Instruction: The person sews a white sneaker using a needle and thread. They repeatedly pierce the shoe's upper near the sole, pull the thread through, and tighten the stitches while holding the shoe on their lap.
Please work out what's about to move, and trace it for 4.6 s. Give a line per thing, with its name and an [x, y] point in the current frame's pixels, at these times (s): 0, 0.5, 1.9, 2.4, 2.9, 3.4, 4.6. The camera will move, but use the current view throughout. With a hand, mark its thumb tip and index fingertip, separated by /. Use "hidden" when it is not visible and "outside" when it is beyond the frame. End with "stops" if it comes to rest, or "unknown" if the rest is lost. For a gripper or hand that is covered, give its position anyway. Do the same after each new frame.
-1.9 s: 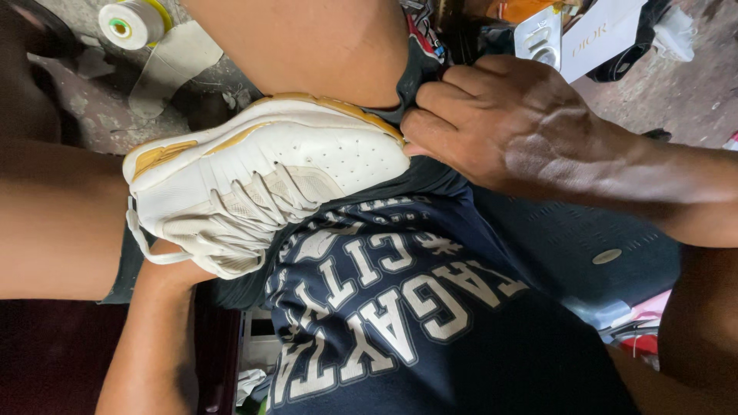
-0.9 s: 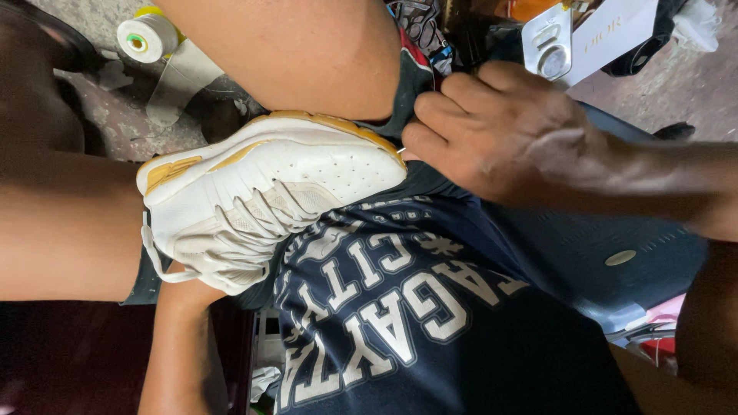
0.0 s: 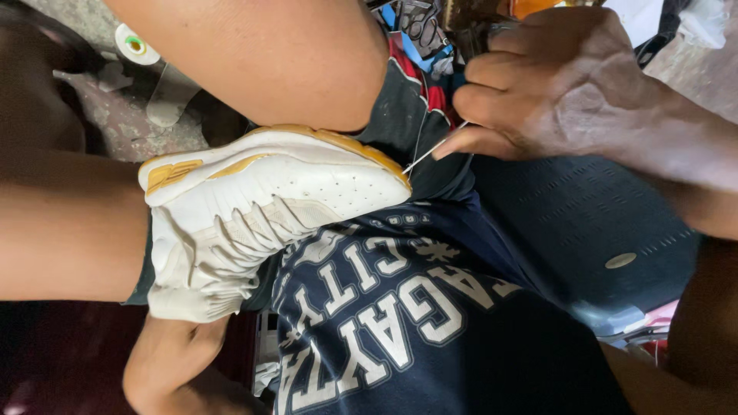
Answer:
white sneaker with tan sole: [265, 201] [268, 189] [267, 209] [253, 215] [247, 218] [236, 242] [280, 211]
sewing awl with wooden handle: [452, 135] [454, 158] [499, 149] [498, 153] [496, 157] [494, 162] [463, 134]
white sewing thread: [415, 159] [423, 160] [460, 212] [441, 194] [428, 188] [421, 199] [181, 325]
left hand: [254, 291]/[234, 266] [340, 265]/[299, 242] [461, 219]/[451, 95] [456, 222]/[421, 94] [463, 204]/[409, 75] [252, 307]/[229, 304] [98, 364]/[113, 369]
right hand: [446, 162]/[490, 107] [459, 171]/[499, 131] [450, 188]/[449, 167] [523, 47]/[517, 20] [495, 131]/[473, 97] [504, 187]/[463, 123] [416, 165]/[424, 106]

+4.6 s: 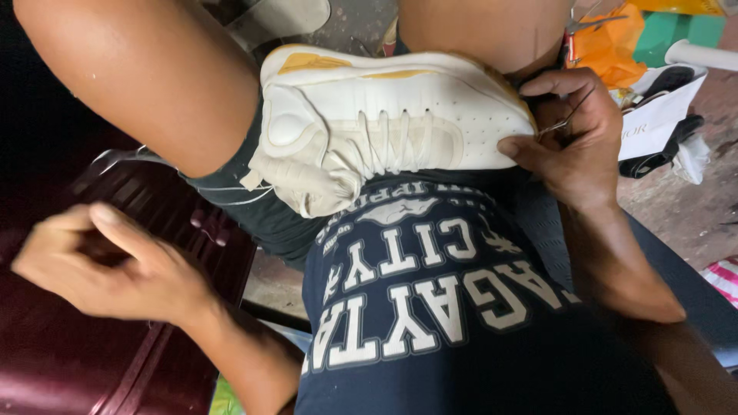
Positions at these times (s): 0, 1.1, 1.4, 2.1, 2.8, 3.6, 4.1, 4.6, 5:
white sneaker with tan sole: [386, 124] [356, 115] [356, 115] [356, 110] [389, 105] [383, 111] [384, 121] [357, 119] [368, 111]
sewing awl with wooden handle: [562, 124] [530, 143] [566, 159] [507, 132] [619, 81] [527, 99] [554, 57] [635, 84] [503, 181]
white sewing thread: [236, 201] [247, 184] [495, 143] [242, 183] [330, 123] [311, 132] [255, 177] [535, 132] [450, 126]
left hand: [128, 209]/[128, 227] [181, 204]/[216, 211] [216, 182]/[236, 198] [257, 173]/[228, 205] [500, 152]/[496, 75] [469, 154]/[456, 107] [117, 143]/[128, 148] [491, 182]/[474, 121] [486, 195]/[470, 132]
right hand: [501, 142]/[537, 89] [481, 185]/[517, 82] [532, 201]/[544, 99] [453, 157]/[472, 83] [599, 90]/[570, 120] [497, 80]/[502, 105] [537, 66]/[520, 92] [638, 107]/[590, 104] [518, 197]/[509, 173]

